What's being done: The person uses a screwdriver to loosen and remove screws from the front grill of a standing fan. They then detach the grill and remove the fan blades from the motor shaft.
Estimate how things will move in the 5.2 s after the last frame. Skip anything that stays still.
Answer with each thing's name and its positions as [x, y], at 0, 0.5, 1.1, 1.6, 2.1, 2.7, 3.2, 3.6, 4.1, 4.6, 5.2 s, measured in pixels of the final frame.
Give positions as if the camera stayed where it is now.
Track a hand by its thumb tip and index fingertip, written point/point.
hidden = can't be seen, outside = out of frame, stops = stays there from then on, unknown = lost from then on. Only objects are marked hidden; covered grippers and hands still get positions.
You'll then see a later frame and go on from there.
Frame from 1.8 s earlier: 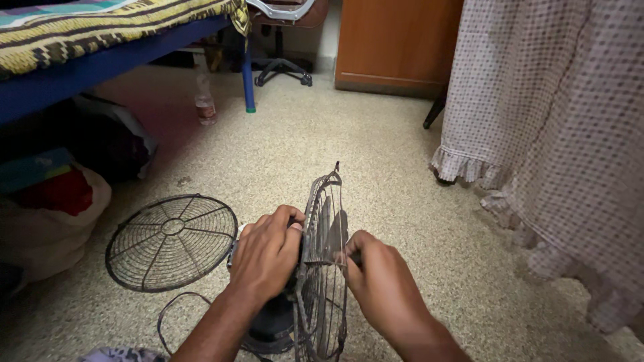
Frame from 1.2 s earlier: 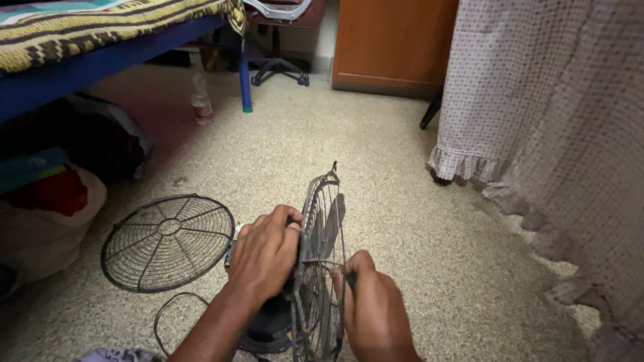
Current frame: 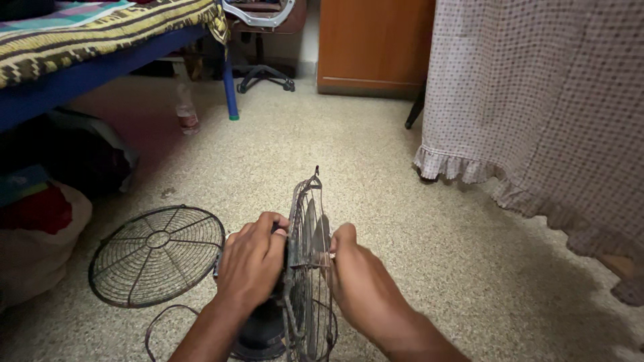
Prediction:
black table fan: [286, 288] [286, 289] [286, 287] [285, 288] [298, 298] [300, 267] [291, 263] [286, 267] [291, 273] [290, 267] [308, 251]
black-handled screwdriver: hidden [338, 288] [327, 273] [333, 280] [354, 273] [374, 268] [332, 253] [318, 258] [347, 255] [353, 256] [343, 250]
left hand: [279, 230]/[281, 224] [280, 230]/[282, 224] [278, 230]/[281, 223] [281, 231]/[282, 225] [288, 234]/[289, 228] [291, 198]/[293, 183] [300, 238]/[322, 226] [286, 240]/[324, 222] [300, 247]/[294, 235] [305, 244]/[292, 238] [313, 240]/[304, 232]
right hand: [330, 264]/[336, 254] [334, 288]/[340, 279] [335, 288]/[340, 286] [333, 282]/[340, 280] [325, 294]/[323, 301] [377, 275]/[362, 272] [338, 259]/[317, 262] [329, 251]/[312, 248] [346, 258]/[342, 256] [357, 253]/[344, 255] [349, 251]/[341, 249]

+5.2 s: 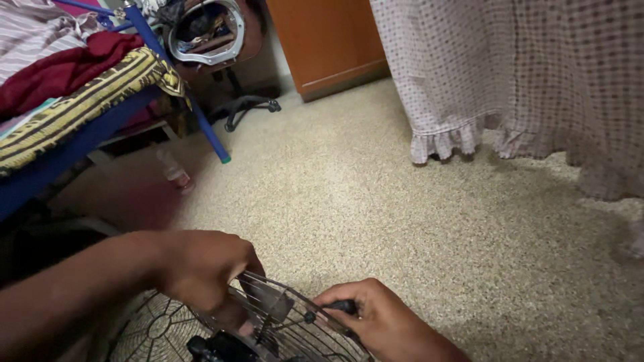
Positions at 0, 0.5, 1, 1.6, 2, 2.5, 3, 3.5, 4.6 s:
black table fan: [257, 340] [256, 336] [257, 340] [252, 349] [253, 342] [240, 332] [231, 333] [227, 325] [254, 335]
black-handled screwdriver: [317, 314] [313, 312] [302, 324] [324, 309] [321, 307] [331, 333] [298, 328] [303, 297] hidden
left hand: [240, 337]/[243, 318] [241, 329]/[239, 312] [240, 336]/[240, 316] [236, 342]/[256, 304] [235, 340]/[265, 322] [245, 334]/[283, 303] [228, 346]/[275, 308] [234, 349]/[276, 306] [233, 341]/[270, 332]
right hand: [322, 315]/[316, 311] [317, 313]/[317, 309] [308, 337]/[316, 335] [318, 312]/[320, 321] [331, 311]/[319, 308] [341, 337]/[326, 332] [329, 326]/[311, 321] [329, 307]/[312, 302] [327, 361]/[312, 335]

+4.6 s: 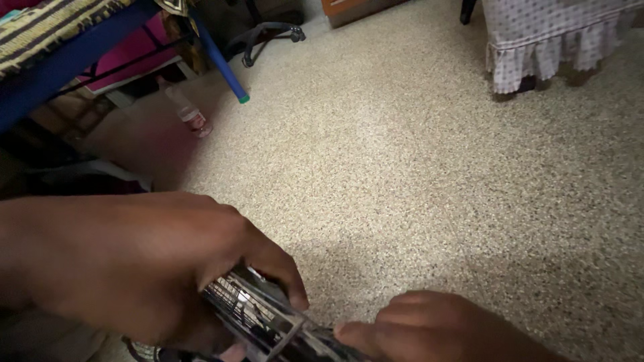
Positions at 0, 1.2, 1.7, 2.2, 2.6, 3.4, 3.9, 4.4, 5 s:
black table fan: [262, 330] [244, 324] [225, 318] [231, 312] [251, 311] [243, 309] [255, 304] outside outside
left hand: [223, 359]/[283, 335] outside/[284, 334] outside/[285, 338] [224, 359]/[290, 336] [235, 353]/[288, 330] [233, 353]/[286, 328] [238, 353]/[280, 334] [242, 353]/[286, 320] [234, 324]/[259, 227]
right hand: outside/[343, 326] outside/[330, 335] outside/[323, 330] [349, 360]/[331, 332] [361, 355]/[342, 328] [372, 346]/[354, 327] [342, 343]/[338, 320] [342, 337]/[340, 325] [335, 327]/[331, 319]

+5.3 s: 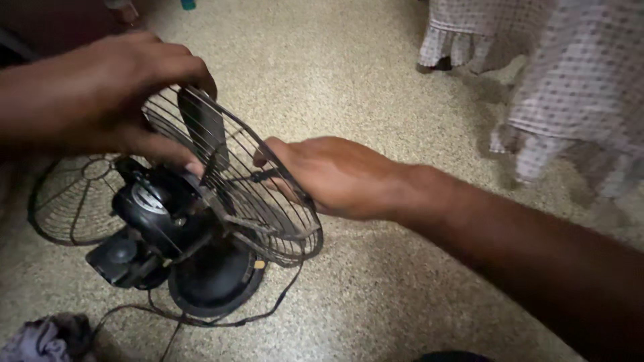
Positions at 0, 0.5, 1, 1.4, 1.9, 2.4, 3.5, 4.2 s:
black table fan: [196, 216] [198, 212] [197, 213] [193, 211] [186, 216] [181, 197] [192, 210] [137, 245]
black-handled screwdriver: [260, 176] [259, 168] [262, 163] [259, 168] [258, 166] [273, 167] [295, 242] [286, 245]
left hand: [185, 173]/[204, 99] [195, 169]/[212, 103] [197, 167]/[214, 92] [201, 171]/[216, 94] [195, 172]/[222, 103] [188, 178]/[217, 108] [132, 177]/[174, 208] [132, 170]/[175, 205]
right hand: [263, 153]/[274, 188] [261, 174]/[270, 162] [263, 157]/[277, 161] [263, 169]/[270, 165] [262, 165]/[276, 165] [273, 170]/[278, 186] [294, 246]/[296, 239] [286, 245]/[289, 235]

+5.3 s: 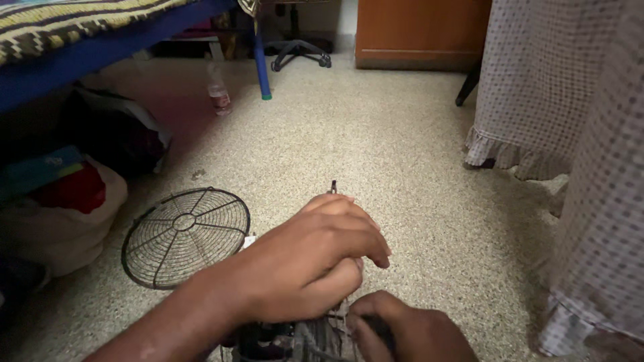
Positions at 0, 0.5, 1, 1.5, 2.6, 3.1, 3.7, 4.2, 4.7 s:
black table fan: [302, 334] [303, 333] [333, 300] [315, 277] [256, 280] [292, 312] [287, 283] [287, 297] [274, 296]
black-handled screwdriver: [367, 324] [369, 318] [376, 309] [408, 302] hidden hidden [352, 337] [346, 356] [333, 348]
left hand: [347, 267]/[376, 263] [338, 270]/[373, 268] [348, 253]/[388, 242] [317, 267]/[307, 226] [236, 301]/[265, 250] [263, 326]/[259, 304] [267, 341]/[259, 315] [284, 346]/[257, 338] [268, 360]/[257, 327]
right hand: [359, 332]/[362, 320] [376, 325]/[382, 316] [386, 315]/[387, 310] [419, 306]/[418, 304] unknown

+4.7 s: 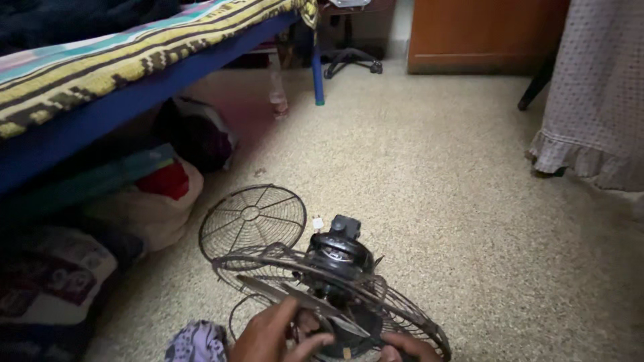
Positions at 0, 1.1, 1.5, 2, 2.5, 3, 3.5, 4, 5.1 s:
black-handled screwdriver: [380, 344] [350, 338] [343, 346] [351, 331] [357, 316] [362, 317] [363, 309] stops
left hand: [327, 340]/[316, 310] [319, 323]/[308, 298] [311, 321]/[303, 294] [311, 315]/[303, 291] [317, 316]/[313, 299] [317, 316]/[319, 300] [316, 314]/[318, 299] [319, 312]/[321, 302] [323, 310]/[325, 299]
right hand: [382, 347]/[384, 337] [359, 346]/[364, 339] [352, 357]/[348, 347] [358, 342]/[358, 321] [365, 329]/[365, 307] [369, 316]/[372, 307] [370, 319]/[370, 306] [368, 309]/[368, 304] [371, 306]/[379, 305]

